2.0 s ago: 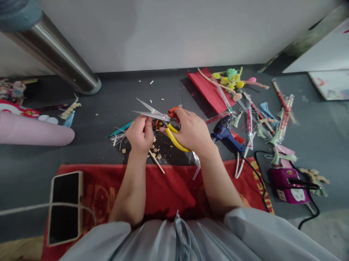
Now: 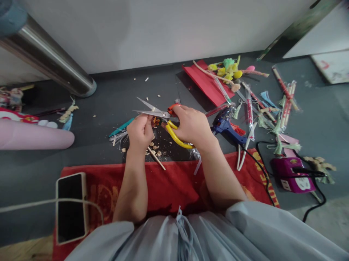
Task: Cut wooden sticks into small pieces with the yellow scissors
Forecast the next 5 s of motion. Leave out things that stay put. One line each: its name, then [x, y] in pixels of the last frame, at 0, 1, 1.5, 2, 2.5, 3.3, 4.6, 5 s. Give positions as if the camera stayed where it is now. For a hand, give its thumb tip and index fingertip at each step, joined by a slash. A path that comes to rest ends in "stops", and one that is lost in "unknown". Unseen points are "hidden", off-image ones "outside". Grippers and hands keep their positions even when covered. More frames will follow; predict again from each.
yellow and red handled scissors: [166, 118] [167, 119] [167, 119] [169, 116] [181, 104] [168, 112] [166, 110] [167, 108]
thin flat wooden stick: [151, 113] [153, 114] [151, 115] [152, 110] [152, 89] [140, 97] [136, 96] [141, 100]
left hand: [150, 116]/[153, 125] [152, 117]/[155, 126] [152, 115]/[155, 126] [145, 113]/[152, 114] [146, 109]/[150, 107] [180, 152]/[169, 103] [178, 145]/[169, 106] [161, 123]/[165, 107]
right hand: [165, 124]/[170, 115] [162, 126]/[170, 114] [167, 125]/[170, 115] [167, 120]/[174, 115] [171, 104]/[174, 115] [158, 112]/[162, 119] [155, 111]/[161, 118] [160, 111]/[169, 109]

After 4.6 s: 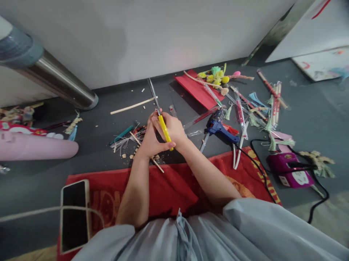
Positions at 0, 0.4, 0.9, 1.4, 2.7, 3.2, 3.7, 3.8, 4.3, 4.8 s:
yellow and red handled scissors: [160, 117] [162, 114] [165, 115] [165, 119] [165, 120] [166, 120] [165, 117] [167, 115] [166, 111] [163, 117]
thin flat wooden stick: [134, 106] [137, 109] [147, 117] [147, 120] [148, 120] [148, 120] [147, 116] [145, 115] [140, 104] [137, 109]
left hand: [173, 148]/[163, 112] [156, 128]/[158, 113] [148, 123]/[148, 116] [148, 121]/[150, 120] [150, 121]/[152, 121] [149, 120]/[152, 122] [148, 121]/[146, 113] [144, 123]/[141, 114] [157, 127]/[156, 119] [175, 149]/[161, 110]
right hand: [151, 118]/[157, 124] [155, 117]/[164, 115] [161, 120]/[171, 109] [159, 125]/[169, 112] [159, 129]/[169, 114] [164, 125]/[169, 115] [163, 122]/[169, 115] [163, 118]/[170, 115] [157, 114]/[161, 119] [153, 118]/[157, 125]

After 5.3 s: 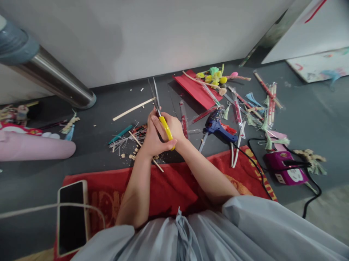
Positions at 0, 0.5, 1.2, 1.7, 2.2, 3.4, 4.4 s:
thin flat wooden stick: [134, 109] [133, 108] [145, 112] [139, 117] [140, 118] [141, 116] [137, 103]
left hand: [178, 142]/[160, 109] [176, 143]/[160, 110] [144, 121]/[144, 112] [140, 119]/[143, 120] [141, 119]/[144, 121] [143, 118]/[147, 117] [181, 145]/[162, 109]
right hand: [151, 117]/[154, 122] [151, 117]/[154, 122] [163, 116]/[169, 106] [153, 123]/[161, 111] [151, 127]/[163, 113] [159, 124]/[164, 116] [154, 116]/[158, 125]

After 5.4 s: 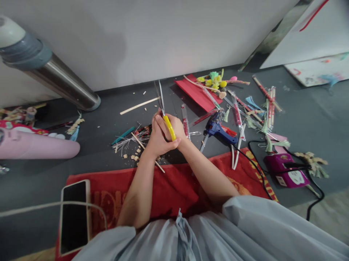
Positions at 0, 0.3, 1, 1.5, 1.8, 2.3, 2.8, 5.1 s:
yellow and red handled scissors: [164, 115] [163, 115] [158, 124] [157, 125] [159, 124] [160, 122] [170, 114] hidden
thin flat wooden stick: [140, 106] [138, 108] [144, 118] [139, 121] [139, 118] [138, 116] [136, 118] hidden
left hand: [180, 141]/[163, 110] [172, 143]/[163, 110] [145, 119]/[146, 117] [143, 119]/[145, 122] [139, 118]/[142, 117] [138, 118]/[140, 113] [138, 124]/[136, 116] [140, 125]/[143, 121]
right hand: [156, 116]/[159, 125] [155, 117]/[162, 122] [156, 127]/[166, 126] [151, 129]/[163, 130] [151, 127]/[166, 128] [154, 125]/[168, 127] [165, 116]/[179, 118] unknown

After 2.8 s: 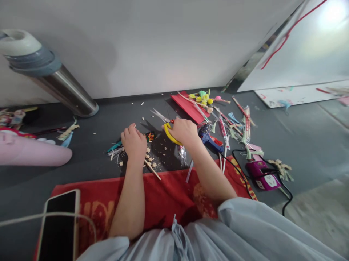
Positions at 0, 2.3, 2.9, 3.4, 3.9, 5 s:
yellow and red handled scissors: [167, 124] hidden hidden hidden [181, 95] [176, 101]
left hand: [136, 132]/[135, 124] [138, 133]/[141, 130] stops

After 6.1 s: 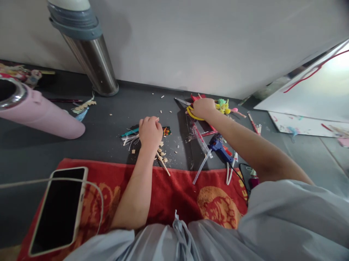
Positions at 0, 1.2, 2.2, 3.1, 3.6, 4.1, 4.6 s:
yellow and red handled scissors: [190, 107] [196, 142] [178, 130] [179, 131] [179, 131] [178, 131] [186, 123]
thin flat wooden stick: hidden hidden [163, 117] [167, 121] [167, 121] [166, 120] [171, 105]
left hand: [156, 123]/[159, 121] [155, 122]/[158, 120] [164, 121]/[167, 123] [168, 121]/[170, 125] [168, 122]/[167, 130] [167, 121]/[167, 127] [177, 126]/[177, 124]
right hand: [190, 110]/[196, 110] [193, 147]/[203, 142] [171, 135]/[181, 136] [172, 136]/[182, 135] [172, 134]/[181, 135] [172, 133]/[182, 136] [180, 120]/[179, 130]

